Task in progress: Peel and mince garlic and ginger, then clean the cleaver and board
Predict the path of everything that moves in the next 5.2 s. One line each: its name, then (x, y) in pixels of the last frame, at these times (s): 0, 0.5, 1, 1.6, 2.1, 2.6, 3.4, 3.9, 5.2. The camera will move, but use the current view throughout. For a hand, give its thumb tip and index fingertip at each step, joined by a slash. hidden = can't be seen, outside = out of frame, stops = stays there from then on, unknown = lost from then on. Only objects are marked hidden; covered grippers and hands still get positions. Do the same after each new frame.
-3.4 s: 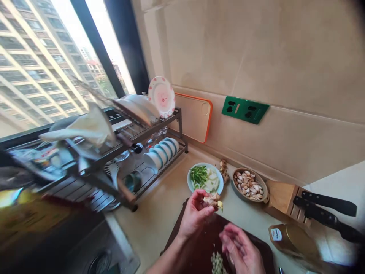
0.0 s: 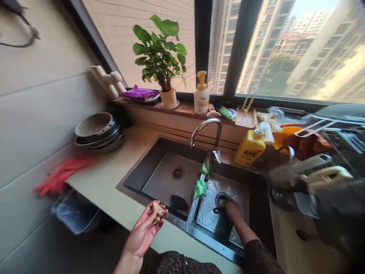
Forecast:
piece of ginger: (158, 211) (155, 206) (48, 268) (1, 233) outside outside (9, 236) (12, 233) (20, 235)
red-handled peeler: hidden hidden (156, 195) (29, 201) outside (8, 211) (24, 206) (18, 209) (40, 212)
left hand: (159, 213)/(157, 203) (159, 207)/(157, 195) (41, 273)/(51, 253) outside/(15, 222) outside outside outside/(14, 229) (4, 232)/(17, 229) (19, 234)/(23, 237)

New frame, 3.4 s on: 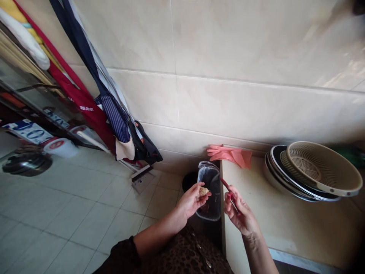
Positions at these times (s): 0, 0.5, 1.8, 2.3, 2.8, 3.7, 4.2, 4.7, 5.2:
red-handled peeler: (229, 193) (222, 184) (214, 185) (220, 185) stops
left hand: (202, 185)/(204, 185) (208, 193)/(205, 189) (206, 200)/(201, 196) (210, 201)/(206, 197) (207, 197)/(205, 193) (207, 193)/(203, 194) (208, 196)/(202, 196) stops
right hand: (233, 198)/(227, 188) (214, 186)/(216, 187) (207, 186)/(210, 189) (209, 188)/(211, 191) (209, 187)/(210, 189) (207, 186)/(207, 187) (210, 186)/(210, 187) stops

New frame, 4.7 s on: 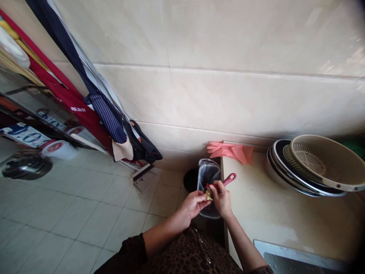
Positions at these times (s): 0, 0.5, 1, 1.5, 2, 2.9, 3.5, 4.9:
left hand: (207, 197)/(204, 196) (208, 197)/(204, 196) (208, 196)/(205, 194) (212, 198)/(208, 192) (212, 198)/(209, 193) (208, 193)/(210, 189) (213, 196)/(211, 191) (213, 198)/(214, 192)

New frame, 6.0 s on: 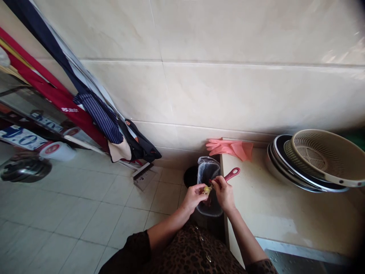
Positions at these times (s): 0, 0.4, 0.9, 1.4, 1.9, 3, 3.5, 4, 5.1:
left hand: (210, 197)/(210, 189) (209, 197)/(210, 187) (210, 192)/(210, 185) (209, 196)/(209, 190) (207, 194)/(205, 190) (207, 194)/(206, 191) (209, 191)/(209, 187) (209, 196)/(210, 190) (207, 188)/(208, 188)

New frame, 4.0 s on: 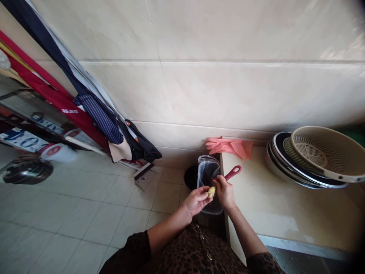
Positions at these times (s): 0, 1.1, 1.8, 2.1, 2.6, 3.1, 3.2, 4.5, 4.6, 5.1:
piece of ginger: (211, 193) (207, 189) (210, 192) (207, 187) (209, 188) (207, 189) (206, 190) (205, 185) (205, 185) (206, 188)
left hand: (209, 194)/(210, 189) (206, 187)/(208, 186) (208, 190)/(207, 189) (205, 188)/(205, 186) (208, 188)/(208, 187) (206, 188)/(204, 189) (207, 188)/(204, 190) (207, 186)/(202, 184) (208, 187)/(204, 184) (210, 190)/(205, 188)

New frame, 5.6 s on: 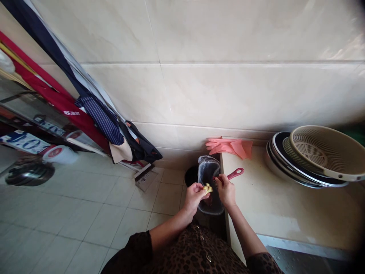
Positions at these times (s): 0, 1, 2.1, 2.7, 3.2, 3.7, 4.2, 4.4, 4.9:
piece of ginger: (208, 189) (207, 187) (208, 191) (210, 194) (211, 195) (211, 196) (210, 198) (210, 197) (205, 187)
red-handled peeler: (229, 177) (225, 180) (227, 180) (226, 180) (227, 181) (224, 180) (219, 180) (220, 178) (230, 180)
left hand: (209, 189)/(204, 189) (207, 188)/(204, 185) (209, 190)/(209, 189) (212, 191)/(211, 190) (209, 191)/(210, 190) (211, 193)/(211, 192) (212, 198)/(212, 198) (212, 196)/(211, 198) (207, 188)/(204, 186)
right hand: (216, 178)/(216, 178) (216, 180)/(216, 182) (216, 182)/(216, 183) (215, 182)/(214, 183) (216, 182)/(216, 184) (213, 185)/(214, 186) (210, 190)/(210, 191) (211, 187)/(210, 187) (218, 179)/(218, 180)

